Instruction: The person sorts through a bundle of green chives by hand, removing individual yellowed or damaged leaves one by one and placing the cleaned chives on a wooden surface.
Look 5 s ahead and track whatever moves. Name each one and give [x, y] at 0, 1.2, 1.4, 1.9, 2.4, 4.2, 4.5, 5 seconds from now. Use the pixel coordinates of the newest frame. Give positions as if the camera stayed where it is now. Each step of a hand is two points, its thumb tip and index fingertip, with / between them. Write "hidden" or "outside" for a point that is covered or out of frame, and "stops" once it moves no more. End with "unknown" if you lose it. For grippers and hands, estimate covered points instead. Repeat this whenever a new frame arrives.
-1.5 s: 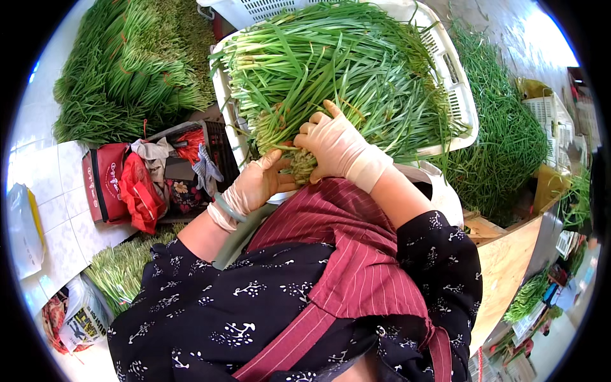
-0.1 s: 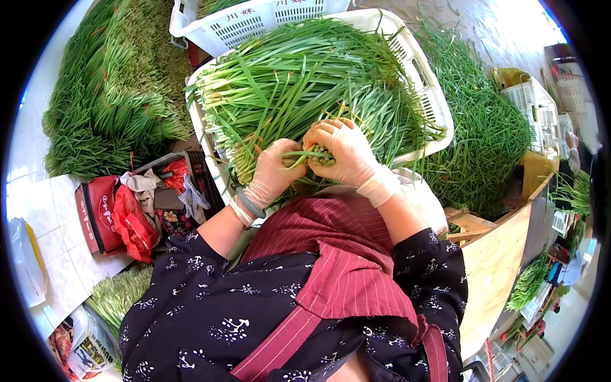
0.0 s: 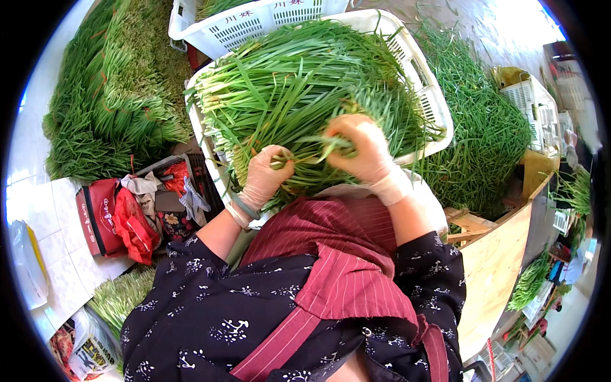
bunch of green chives: [361, 119] [392, 123] [430, 103] [476, 69] [445, 74] [496, 258] [498, 256] [501, 256]
left hand: [290, 165]/[288, 155] [330, 190]/[325, 133] [326, 188]/[322, 135] [332, 179]/[332, 131] [437, 134]/[448, 148] [429, 146]/[446, 137] [454, 137]/[460, 137] [458, 278]/[483, 283]
right hand: [330, 150]/[330, 135] [399, 117]/[408, 108] [459, 74]/[466, 61] [559, 64]/[565, 67] [519, 86]/[522, 91] [455, 311]/[473, 312] [452, 278]/[484, 273] [455, 290]/[474, 284]

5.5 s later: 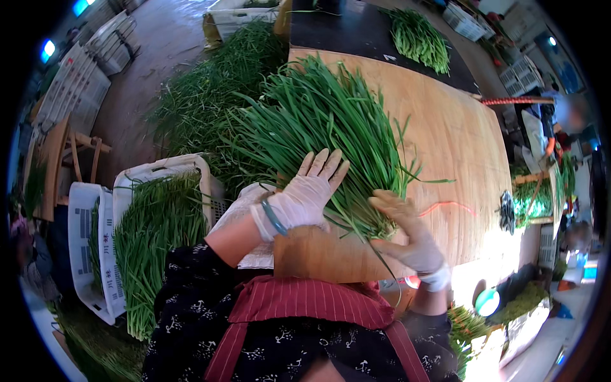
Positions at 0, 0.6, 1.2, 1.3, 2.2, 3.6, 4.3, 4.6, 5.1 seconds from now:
bunch of green chives: [327, 138] [314, 143] [313, 143] [313, 144] [310, 140] [314, 143] [317, 130] [319, 127] [310, 131]
left hand: [328, 210]/[345, 160] [376, 182]/[379, 153] [374, 181]/[378, 145] [374, 181]/[380, 146] [379, 182]/[382, 148] [381, 188]/[384, 153] [376, 192]/[379, 163] [380, 189]/[384, 153] [368, 186]/[363, 174]
right hand: [377, 240]/[375, 203] [276, 88]/[271, 84] [288, 83]/[291, 87] [289, 80]/[289, 87] [288, 95]/[294, 93] [302, 95]/[302, 106] [343, 55]/[344, 54] [346, 30]/[346, 31] [318, 58]/[320, 60]

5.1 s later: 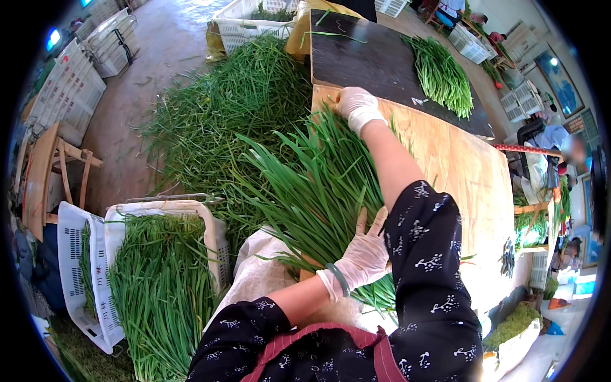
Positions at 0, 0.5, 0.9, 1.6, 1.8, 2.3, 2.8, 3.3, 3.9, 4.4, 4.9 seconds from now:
bunch of green chives: [329, 186] [338, 189] [349, 194] [326, 192] [327, 196] [342, 200] [361, 218] [310, 259] [481, 305] [454, 251] [453, 269]
left hand: [390, 257]/[385, 241] [396, 266]/[408, 230] [400, 259]/[414, 225] [392, 250]/[396, 221] [396, 253]/[403, 222] [386, 257]/[404, 224] [279, 269]/[292, 259] [292, 229]/[306, 223] [497, 305]/[513, 233] [474, 289]/[485, 181] [489, 234]/[491, 206]
right hand: [343, 100]/[344, 101] [376, 69]/[364, 70] [445, 174]/[442, 169] [329, 115]/[338, 116] [334, 112]/[334, 121] [420, 127]/[413, 116] [459, 225]/[453, 223] [302, 254]/[313, 222] [448, 315]/[483, 224] [397, 254]/[415, 207] [419, 282]/[477, 183]

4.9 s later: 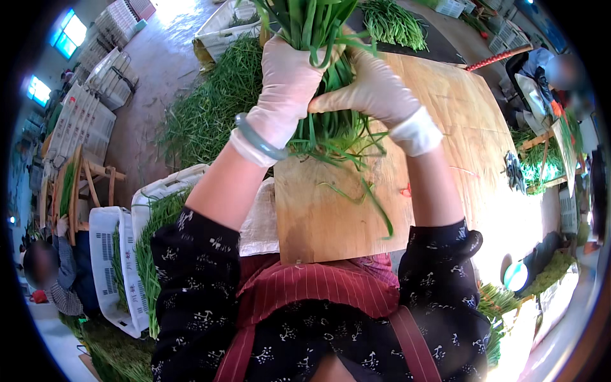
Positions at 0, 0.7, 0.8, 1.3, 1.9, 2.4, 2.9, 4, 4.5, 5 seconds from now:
bunch of green chives: [320, 76] [292, 67] [250, 75] [146, 97] [174, 157] [147, 151] [137, 152] [148, 141] [145, 204] [140, 195]
handful of wilted chive leaves: hidden [339, 164] [323, 162] [337, 106] [249, 194] [331, 109] [199, 117] [230, 87] [259, 62] hidden
left hand: [345, 49]/[335, 35] [309, 13]/[306, 12] [243, 3]/[249, 9] [96, 62]/[102, 53] [108, 113]/[114, 107] [89, 122]/[92, 109] [84, 135]/[87, 125] [80, 147]/[88, 133] [81, 224]/[73, 198] [84, 222]/[82, 209]
right hand: [312, 104]/[329, 34] [300, 151]/[325, 127] [291, 157]/[306, 143] [318, 93]/[312, 93] [220, 186]/[205, 168] [344, 102]/[333, 93] [191, 130]/[192, 132] [219, 93]/[216, 90] [242, 64]/[241, 59] [222, 122]/[225, 108]

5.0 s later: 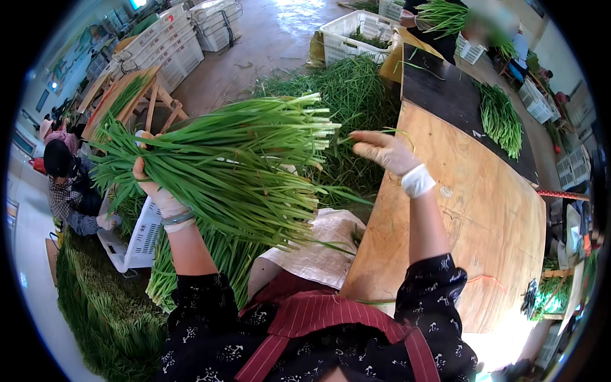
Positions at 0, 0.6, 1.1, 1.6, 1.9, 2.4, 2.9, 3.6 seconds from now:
bunch of green chives: [227, 167] [223, 157] [237, 154] [241, 161] [247, 160] [246, 161] [242, 170] [234, 173]
left hand: [143, 158]/[147, 142] [154, 149]/[158, 124] [150, 139]/[156, 123] [151, 143]/[156, 134] [160, 138]/[167, 129] [162, 144]/[168, 137] [156, 151]/[159, 140] [153, 159]/[155, 150]
right hand: [357, 151]/[356, 133] [299, 158]/[317, 149] [362, 157]/[346, 167] [387, 157]/[379, 149] [323, 181]/[312, 167] [324, 163]/[322, 157] [346, 140]/[340, 126] [373, 111]/[377, 112]

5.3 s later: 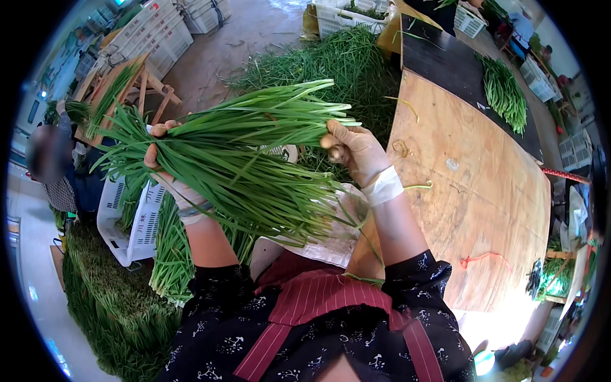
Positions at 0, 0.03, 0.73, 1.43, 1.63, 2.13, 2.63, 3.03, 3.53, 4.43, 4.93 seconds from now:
bunch of green chives: [234, 160] [233, 161] [231, 156] [214, 155] [211, 155] [213, 155] [215, 156] [227, 162] [235, 162] stops
left hand: [150, 148]/[156, 133] [151, 149]/[156, 133] [161, 144]/[166, 128] [168, 142]/[170, 121] [168, 145]/[169, 125] [179, 145]/[181, 121] [178, 152]/[178, 129] [177, 148]/[178, 126] [154, 148]/[156, 129] [144, 163]/[144, 142] [135, 164]/[132, 150]
right hand: [335, 121]/[328, 132] [332, 122]/[327, 136] [266, 145]/[273, 140] [306, 119]/[312, 117] [303, 111]/[310, 112] [289, 125]/[303, 125] [289, 119]/[286, 125] [400, 76]/[351, 65] [322, 131]/[311, 136] [309, 137]/[306, 148] [475, 107]/[459, 91]

